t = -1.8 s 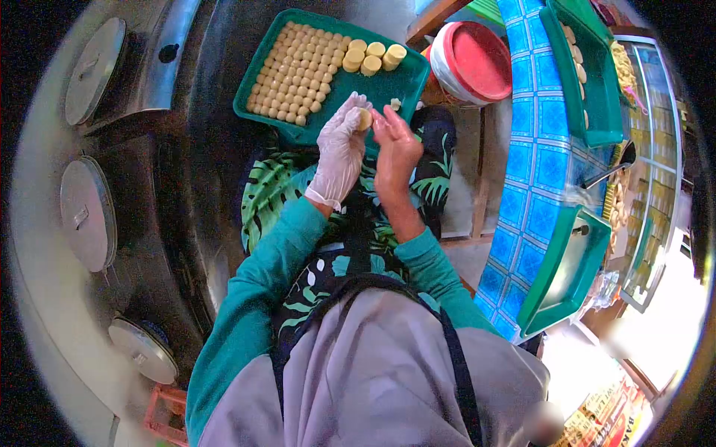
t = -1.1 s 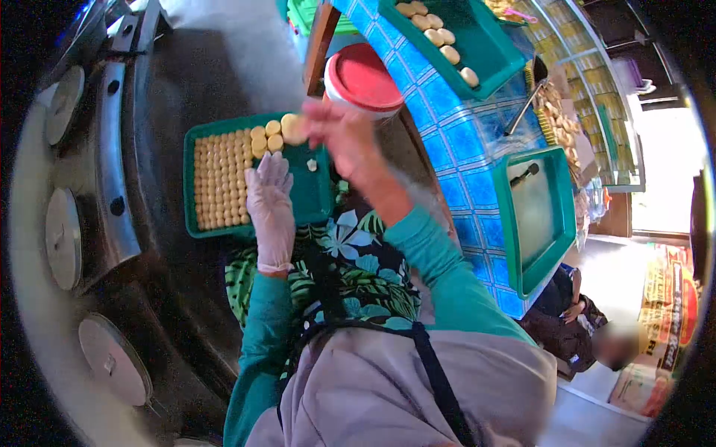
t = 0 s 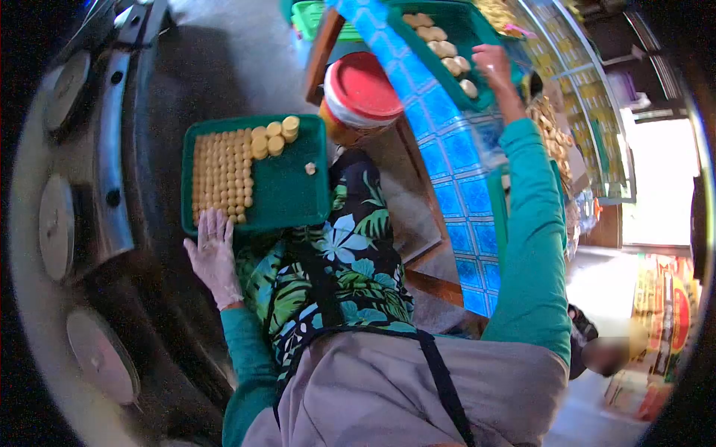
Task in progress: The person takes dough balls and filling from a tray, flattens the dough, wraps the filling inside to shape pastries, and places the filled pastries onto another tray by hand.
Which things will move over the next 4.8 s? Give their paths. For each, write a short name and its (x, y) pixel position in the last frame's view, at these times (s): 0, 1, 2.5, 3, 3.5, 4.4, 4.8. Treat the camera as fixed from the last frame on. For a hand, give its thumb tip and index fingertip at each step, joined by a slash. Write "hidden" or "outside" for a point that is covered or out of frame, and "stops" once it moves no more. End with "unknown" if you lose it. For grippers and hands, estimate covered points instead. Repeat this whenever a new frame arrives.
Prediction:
left hand: (185, 237)/(206, 211) (194, 232)/(203, 212) (292, 209)/(280, 188) (282, 224)/(279, 212) (275, 223)/(272, 213) (295, 211)/(279, 188) (285, 210)/(269, 190)
right hand: (475, 54)/(471, 47) (246, 202)/(246, 198) (260, 164)/(237, 158) (248, 184)/(226, 180) (254, 180)/(234, 174) (301, 189)/(283, 182) (294, 183)/(274, 178)

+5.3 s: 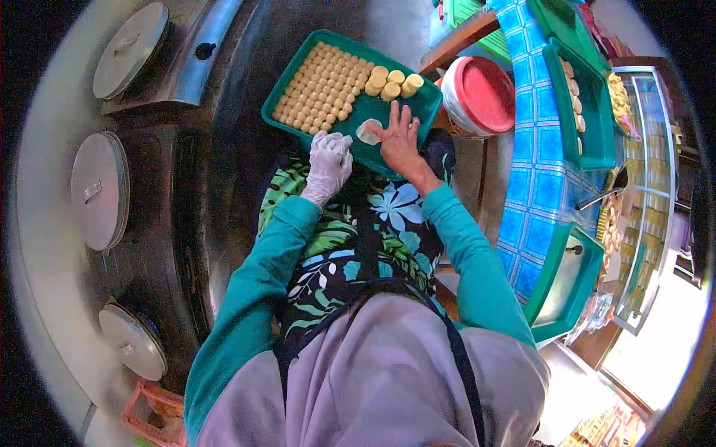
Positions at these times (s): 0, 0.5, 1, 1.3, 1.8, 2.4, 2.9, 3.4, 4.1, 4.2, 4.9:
pale pastry dough round: (369, 132) (369, 131) (371, 130) (371, 131) (370, 132) (368, 128) (373, 128) (372, 131) (374, 129) (376, 130) (383, 138)
yellow filling disc: (393, 89) (393, 89) (393, 89) (390, 89) (390, 88) (373, 129) (373, 128) (371, 128) (374, 127) (375, 128) (380, 136)
left hand: (348, 153)/(350, 140) (353, 154)/(354, 134) (390, 154)/(383, 127) (387, 157)/(381, 129) (359, 138)/(352, 138) (365, 129)/(356, 130) (371, 129)/(370, 130) (361, 137)/(359, 135) (373, 120)/(372, 115) (373, 121)/(370, 114) (380, 131)/(386, 126)
right hand: (388, 139)/(368, 124) (390, 147)/(375, 134) (398, 120)/(395, 105) (383, 90)/(395, 86) (383, 90)/(396, 80) (379, 134)/(374, 117) (375, 128)/(379, 126) (372, 129)/(373, 127) (387, 123)/(385, 125) (389, 125)/(384, 128) (395, 141)/(395, 129)

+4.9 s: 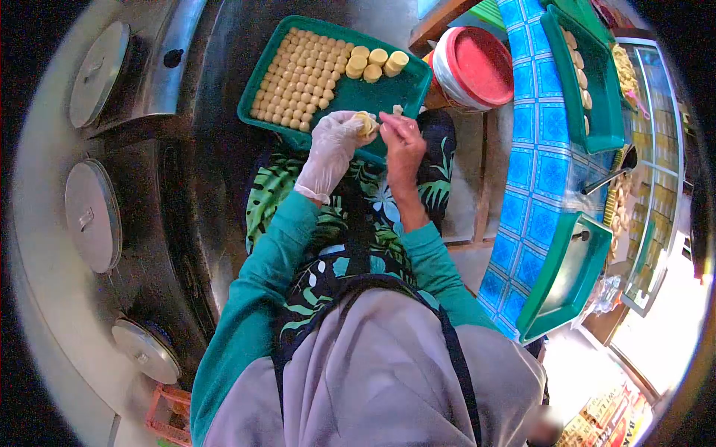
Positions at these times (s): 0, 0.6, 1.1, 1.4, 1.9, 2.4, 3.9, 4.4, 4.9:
pale pastry dough round: (365, 126) (365, 145) (365, 150) (369, 152) (370, 140) (370, 145) (369, 148) (373, 151) (365, 150)
left hand: (361, 120)/(367, 113) (366, 129)/(371, 124) (364, 133)/(374, 131) (374, 137)/(381, 134) (363, 125)/(369, 119) (367, 137)/(371, 131) (369, 139)/(371, 135) (373, 142)/(379, 140) (367, 138)/(374, 140)
right hand: (379, 128)/(378, 115) (376, 141)/(377, 128) (382, 145)/(377, 136) (382, 140)/(376, 135) (374, 144)/(374, 128) (376, 137)/(375, 134) (383, 148)/(381, 143) (384, 150)/(385, 142) (381, 148)/(377, 139)

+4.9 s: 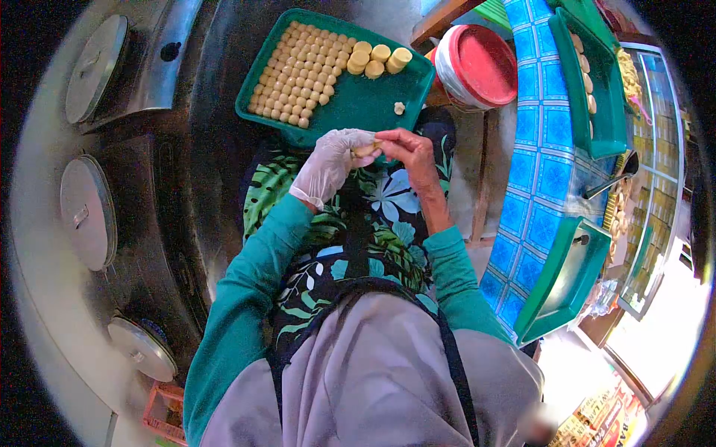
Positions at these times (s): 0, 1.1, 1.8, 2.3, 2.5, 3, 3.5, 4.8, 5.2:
pale pastry dough round: (366, 149) (365, 124) (389, 135) hidden hidden hidden hidden (412, 120) (403, 131)
left hand: (368, 136)/(375, 138) (356, 115)/(363, 108) (382, 133)/(390, 121) (399, 146)/(410, 134) (422, 153)/(432, 152) (396, 133)/(407, 125) (406, 124)/(415, 111) (403, 110)/(423, 103) (405, 123)/(414, 110)
right hand: (382, 147)/(379, 137) (395, 111)/(393, 104) (394, 136)/(395, 129) (397, 148)/(399, 142) (395, 139)/(396, 134) (392, 136)/(401, 128) (401, 112)/(416, 83) (416, 137)/(436, 105) (418, 142)/(432, 107)

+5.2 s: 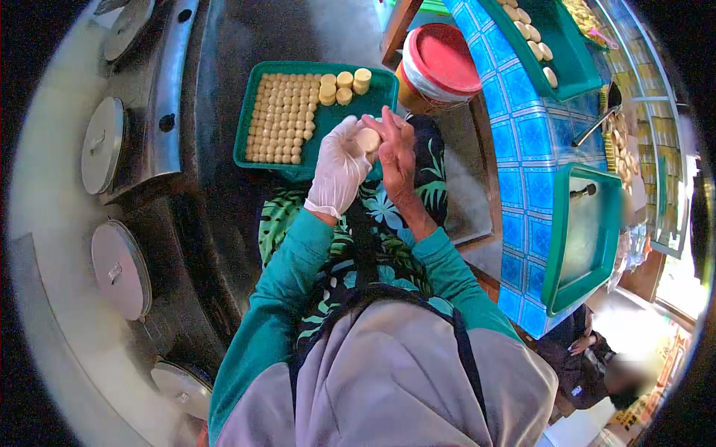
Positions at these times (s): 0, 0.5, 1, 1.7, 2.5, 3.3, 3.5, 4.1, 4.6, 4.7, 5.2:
pale pastry dough round: (367, 140) (374, 135) hidden hidden (387, 137) (459, 156) (582, 80) (558, 73) stops
left hand: (367, 133)/(374, 120) (360, 126)/(377, 116) (383, 135)/(392, 121) (396, 144)/(398, 125) (384, 132)/(384, 125) (268, 130)/(296, 101) (191, 188)/(204, 147) unknown
right hand: (380, 145)/(384, 112) (385, 138)/(389, 105) (390, 150)/(404, 123) (408, 120)/(405, 97) (392, 141)/(393, 130) (477, 146)/(469, 131) (589, 87)/(585, 72) (560, 69)/(552, 61) (557, 64)/(556, 63) (550, 63)/(555, 66) (559, 65)/(559, 60)

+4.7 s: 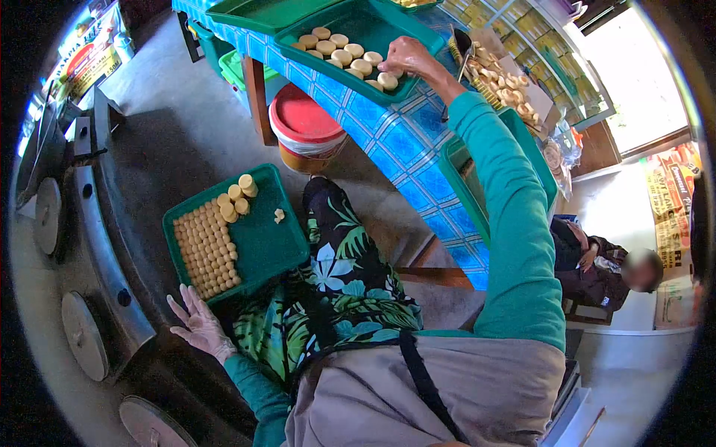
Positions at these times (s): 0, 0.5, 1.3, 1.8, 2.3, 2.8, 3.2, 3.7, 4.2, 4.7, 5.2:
small dough scrap: (279, 216) (279, 216) (279, 216) (270, 224) (262, 232) (253, 241) (258, 231) (266, 216) stops
small dough ball: hidden hidden hidden hidden hidden hidden hidden (228, 256) (257, 246) (258, 252) (254, 244)
left hand: (172, 329)/(169, 296) (173, 328)/(171, 295) (172, 329)/(174, 295) (172, 332)/(179, 295) (172, 328)/(180, 292) (193, 302)/(203, 283) (180, 317)/(189, 290) (178, 321)/(188, 291) (257, 270)/(248, 257) (225, 296)/(223, 286) (241, 286)/(234, 272)
right hand: (381, 66)/(388, 64) (389, 62)/(387, 57) (355, 69)/(344, 63) (270, 219)/(271, 212) (274, 211)/(275, 211) (253, 244)/(253, 240) (256, 232)/(254, 232) (232, 254)/(231, 253) (262, 240)/(262, 238) (259, 251)/(254, 247) (259, 244)/(256, 244)

